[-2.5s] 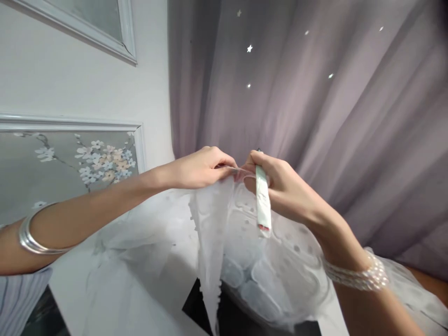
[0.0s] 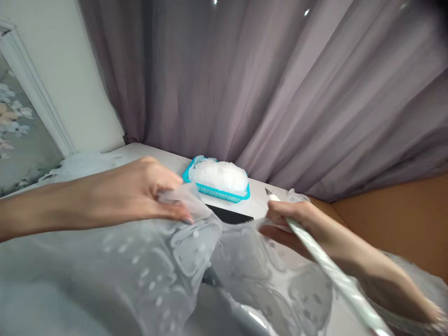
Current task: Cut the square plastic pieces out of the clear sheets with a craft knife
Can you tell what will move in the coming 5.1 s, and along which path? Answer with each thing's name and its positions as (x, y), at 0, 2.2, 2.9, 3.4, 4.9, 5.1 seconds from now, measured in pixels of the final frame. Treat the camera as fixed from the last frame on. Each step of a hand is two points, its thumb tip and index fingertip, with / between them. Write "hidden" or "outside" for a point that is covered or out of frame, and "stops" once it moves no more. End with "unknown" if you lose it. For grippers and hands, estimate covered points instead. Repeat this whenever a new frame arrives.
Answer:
white-handled craft knife: (326, 263) (365, 223) (298, 217) (306, 254) (239, 251) (239, 253)
clear molded plastic sheet: (270, 275) (284, 290) (252, 256) (230, 278) (202, 241) (203, 240)
right hand: (266, 233)/(289, 237) (288, 198)/(323, 222) (263, 207)/(277, 222) (289, 251)/(296, 249) (240, 244)/(241, 232) (239, 246)/(240, 232)

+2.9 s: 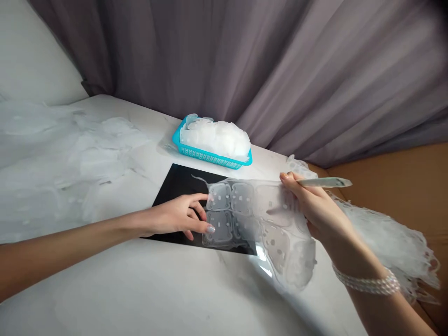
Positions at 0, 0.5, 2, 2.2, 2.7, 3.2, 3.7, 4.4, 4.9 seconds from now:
white-handled craft knife: (321, 183) (322, 222) (238, 215) (237, 216) (237, 219) (295, 204) (253, 200) (245, 204) (243, 217)
clear molded plastic sheet: (258, 224) (234, 246) (199, 208) (201, 207) (197, 213) (207, 214) (190, 224) (185, 227) (185, 227)
left hand: (213, 224)/(215, 200) (174, 197)/(167, 212) (157, 206)/(169, 198) (161, 215)/(170, 203) (162, 253)/(170, 229) (212, 225)/(207, 220) (223, 218)/(231, 199) (223, 216)/(227, 199) (223, 217)/(226, 200)
right hand: (276, 172)/(289, 189) (301, 218)/(309, 217) (239, 209)/(239, 197) (238, 210)/(239, 197) (240, 211)/(237, 196) (278, 187)/(264, 182) (237, 190)/(232, 194) (232, 194)/(230, 200) (231, 199)/(225, 198)

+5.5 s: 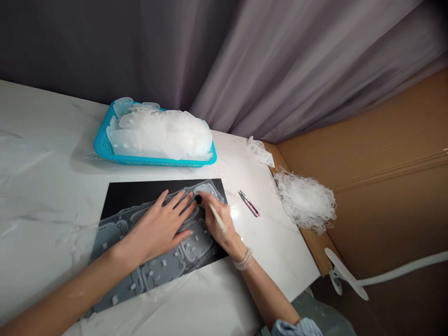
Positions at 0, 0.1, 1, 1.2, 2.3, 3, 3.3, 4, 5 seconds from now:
white-handled craft knife: (216, 216) (239, 199) (247, 223) (263, 217) (253, 234) (235, 248) (230, 262) (204, 267) (256, 229)
clear molded plastic sheet: (154, 252) (154, 252) (159, 250) (160, 246) (165, 243) (158, 238) (161, 238) stops
left hand: (191, 227)/(197, 203) (191, 228)/(199, 204) (184, 205)/(186, 191) (169, 196)/(167, 193) (191, 219)/(194, 212) (201, 249)/(206, 233) (200, 250)/(204, 234) (196, 249)/(204, 230) (202, 225)/(206, 231)
right hand: (204, 202)/(197, 192) (221, 192)/(213, 185) (217, 208)/(209, 197) (236, 201)/(230, 191) (229, 213)/(221, 203) (212, 231)/(208, 231) (214, 240)/(208, 241) (205, 237)/(197, 227) (240, 218)/(234, 212)

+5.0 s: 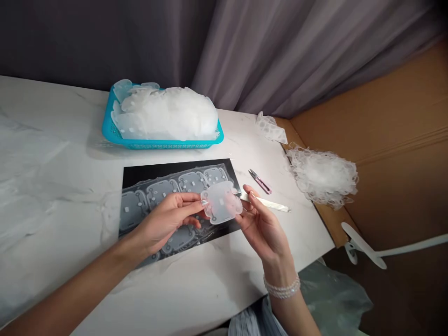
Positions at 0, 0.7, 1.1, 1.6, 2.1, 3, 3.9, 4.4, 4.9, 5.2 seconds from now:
white-handled craft knife: (266, 203) (268, 202) (277, 204) (278, 205) (275, 205) (284, 233) (288, 227) (238, 233) (231, 239) (216, 253)
square translucent plastic piece: (222, 203) (213, 198) (212, 200) (215, 200) (214, 200) (130, 109) hidden hidden hidden hidden
left hand: (211, 200)/(216, 206) (198, 194)/(203, 191) (200, 198)/(199, 176) (200, 199)/(206, 188) (195, 195)/(205, 187) (141, 112)/(113, 94) (202, 224)/(213, 209) (189, 232)/(204, 219) (189, 230)/(202, 219) (189, 232)/(200, 219)
right hand: (249, 193)/(243, 187) (255, 198)/(239, 199) (263, 197)/(250, 197) (264, 197)/(252, 195) (262, 198)/(251, 196) (256, 202)/(245, 205) (267, 200)/(250, 191) (209, 218)/(201, 214) (207, 219)/(198, 220) (205, 227)/(194, 215)

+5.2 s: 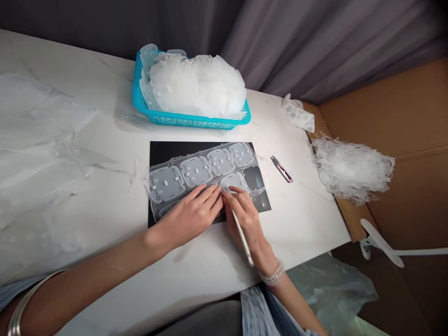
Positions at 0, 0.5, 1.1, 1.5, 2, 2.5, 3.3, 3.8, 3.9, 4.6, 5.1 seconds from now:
white-handled craft knife: (240, 231) (229, 237) (276, 220) (334, 205) (329, 219) (299, 221) (324, 247) (310, 224) (309, 225) stops
square translucent plastic piece: (234, 184) (234, 184) (246, 183) (283, 187) (246, 202) (247, 200) (253, 196) (245, 191) stops
left hand: (213, 209)/(222, 199) (215, 211)/(219, 195) (214, 212)/(224, 197) (222, 209)/(231, 199) (257, 198)/(253, 200) (253, 197)/(247, 203) (260, 189)/(258, 185) (221, 173)/(232, 183) (221, 173)/(232, 182) (221, 175)/(230, 181) (221, 174)/(228, 179)
right hand: (228, 206)/(218, 194) (225, 206)/(219, 190) (258, 192)/(252, 180) (312, 187)/(310, 182) (293, 189)/(281, 201) (262, 192)/(282, 202) (271, 197)/(294, 217) (262, 190)/(283, 205) stops

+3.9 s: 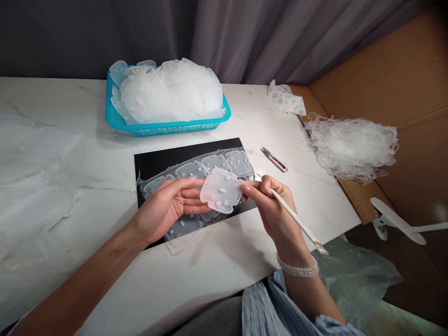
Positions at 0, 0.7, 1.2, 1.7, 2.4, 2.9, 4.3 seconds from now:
white-handled craft knife: (294, 216) (293, 219) (292, 219) (285, 213) (272, 249) (263, 237) (256, 242)
square translucent plastic piece: (222, 190) (223, 191) (222, 189) (218, 187) (211, 180) stops
left hand: (198, 175)/(214, 182) (199, 177)/(211, 182) (199, 177)/(209, 180) (214, 192)/(221, 186) (212, 187)/(212, 177) (212, 186)/(211, 176) (212, 185)/(210, 174)
right hand: (243, 186)/(269, 197) (242, 187)/(269, 200) (242, 187)/(268, 200) (238, 187)/(262, 199) (232, 198)/(260, 215) (238, 197)/(261, 218) (235, 198)/(258, 220)

